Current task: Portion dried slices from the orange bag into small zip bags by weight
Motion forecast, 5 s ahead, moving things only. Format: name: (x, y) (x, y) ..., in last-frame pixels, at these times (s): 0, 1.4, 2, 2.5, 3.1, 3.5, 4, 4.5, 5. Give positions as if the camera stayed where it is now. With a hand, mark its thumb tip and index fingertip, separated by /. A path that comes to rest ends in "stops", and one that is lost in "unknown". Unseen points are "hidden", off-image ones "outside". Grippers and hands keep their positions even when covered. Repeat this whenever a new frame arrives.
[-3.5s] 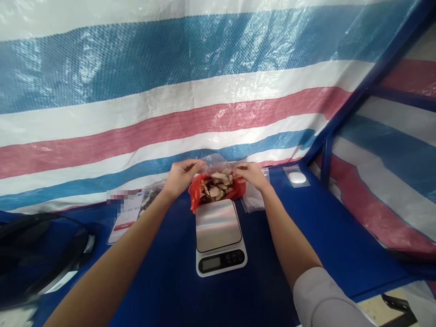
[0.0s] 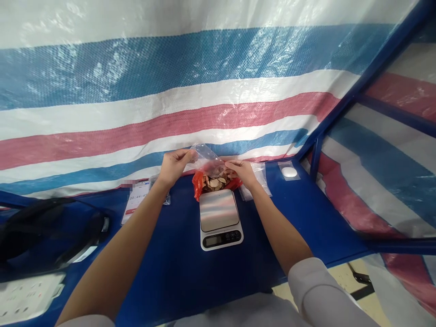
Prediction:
small clear zip bag: (208, 160) (211, 197) (213, 202) (244, 187) (257, 178) (255, 177) (255, 178) stops
left hand: (198, 151)/(198, 155) (191, 195)/(193, 195) (217, 192)/(215, 195) (237, 185)/(237, 187) (259, 196)/(260, 191) (257, 195)/(257, 195) (260, 200)/(258, 193) (261, 203)/(256, 192) (251, 201)/(249, 193)
right hand: (223, 163)/(224, 164) (225, 192)/(226, 187) (224, 192)/(223, 186) (249, 178)/(248, 173) (260, 164)/(260, 162) (262, 165)/(258, 162) (249, 178)/(244, 176) (246, 179)/(241, 177) (254, 182)/(246, 178)

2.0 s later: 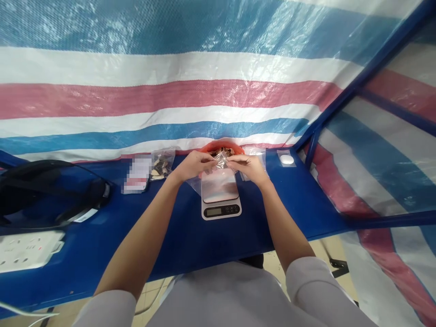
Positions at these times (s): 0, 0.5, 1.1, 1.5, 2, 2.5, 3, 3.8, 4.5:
small clear zip bag: (215, 176) (245, 166) (256, 162) stops
left hand: (221, 163)/(219, 168) (240, 160)/(240, 164) (257, 175)/(259, 172) (255, 176)/(255, 176) (258, 181)/(256, 175) (258, 183)/(254, 174) (250, 179)/(248, 172) (196, 187)/(196, 177) (197, 188)/(195, 177)
right hand: (228, 164)/(226, 160) (252, 155)/(250, 153) (261, 147)/(261, 146) (262, 149)/(259, 146) (249, 161)/(244, 160) (246, 162)/(241, 160) (254, 162)/(247, 158) (242, 186)/(236, 181) (242, 186)/(236, 180)

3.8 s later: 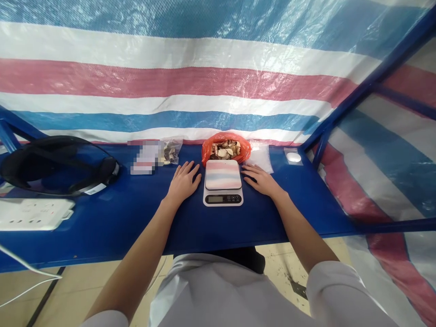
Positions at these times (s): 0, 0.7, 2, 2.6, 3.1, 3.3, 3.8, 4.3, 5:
small clear zip bag of dried slices: (170, 152) (170, 152) (172, 148) (176, 150) (192, 149) (207, 154) (216, 168) (213, 166) (210, 166)
left hand: (199, 175)/(199, 166) (200, 176)/(199, 166) (182, 158)/(183, 149) (180, 156)/(183, 150) (197, 154)/(193, 147) (206, 159)/(204, 151) (208, 167)/(211, 160) (202, 161)/(203, 156) (213, 148)/(211, 156)
right hand: (245, 178)/(239, 174) (244, 179)/(239, 173) (244, 176)/(239, 172) (244, 176)/(239, 172) (241, 172)/(235, 168) (234, 164)/(227, 160) (228, 157)/(226, 151) (226, 157)/(226, 154) (214, 154)/(212, 152)

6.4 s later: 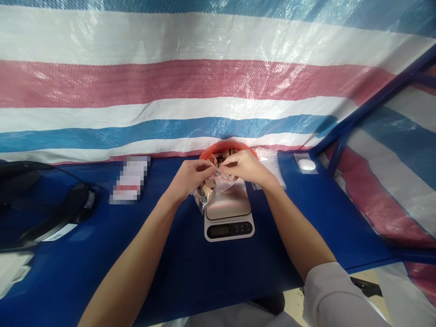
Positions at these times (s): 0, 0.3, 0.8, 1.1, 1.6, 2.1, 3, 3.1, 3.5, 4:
small clear zip bag of dried slices: (213, 186) (213, 183) (213, 184) (214, 184) (213, 183) (211, 182) (213, 185) (212, 185) (211, 178) (211, 174)
left hand: (219, 169)/(217, 174) (217, 168)/(214, 173) (221, 168)/(217, 173) (221, 169)/(217, 175) (222, 167)/(219, 174) (220, 167)/(219, 175) (219, 173)/(217, 178) (218, 173)/(216, 177) (205, 166)/(201, 171) (220, 174)/(215, 150)
right hand: (221, 170)/(224, 179) (225, 165)/(226, 172) (219, 171)/(219, 175) (226, 169)/(229, 178) (222, 170)/(228, 179) (223, 171)/(231, 181) (222, 174)/(224, 182) (222, 174)/(224, 181) (232, 164)/(230, 169) (228, 165)/(223, 169)

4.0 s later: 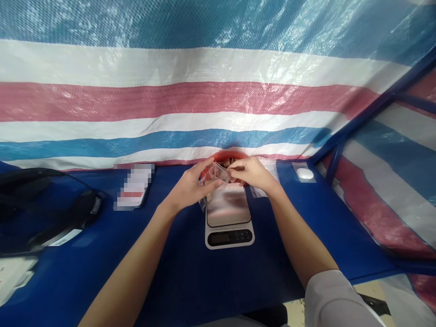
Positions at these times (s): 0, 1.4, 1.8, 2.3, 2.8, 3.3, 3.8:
small clear zip bag of dried slices: (213, 182) (215, 181) (214, 178) (210, 160) (209, 156) (207, 151) (211, 149)
left hand: (222, 182)/(217, 160) (226, 184)/(219, 165) (218, 189)/(214, 175) (211, 168)/(206, 164) (209, 162)/(203, 149) (208, 151)/(203, 143) (210, 137)/(206, 140)

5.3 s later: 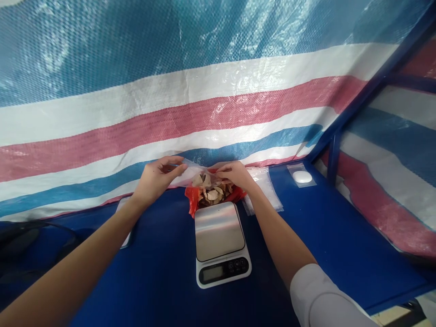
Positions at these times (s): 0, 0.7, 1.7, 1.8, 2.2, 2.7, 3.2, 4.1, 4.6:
left hand: (190, 167)/(185, 162) (185, 160)/(186, 161) (187, 158)/(187, 162) (186, 158)/(187, 163) (183, 170)/(183, 172) (188, 158)/(188, 163) (188, 157)/(189, 162) (188, 159)/(188, 163) (190, 158)/(191, 162)

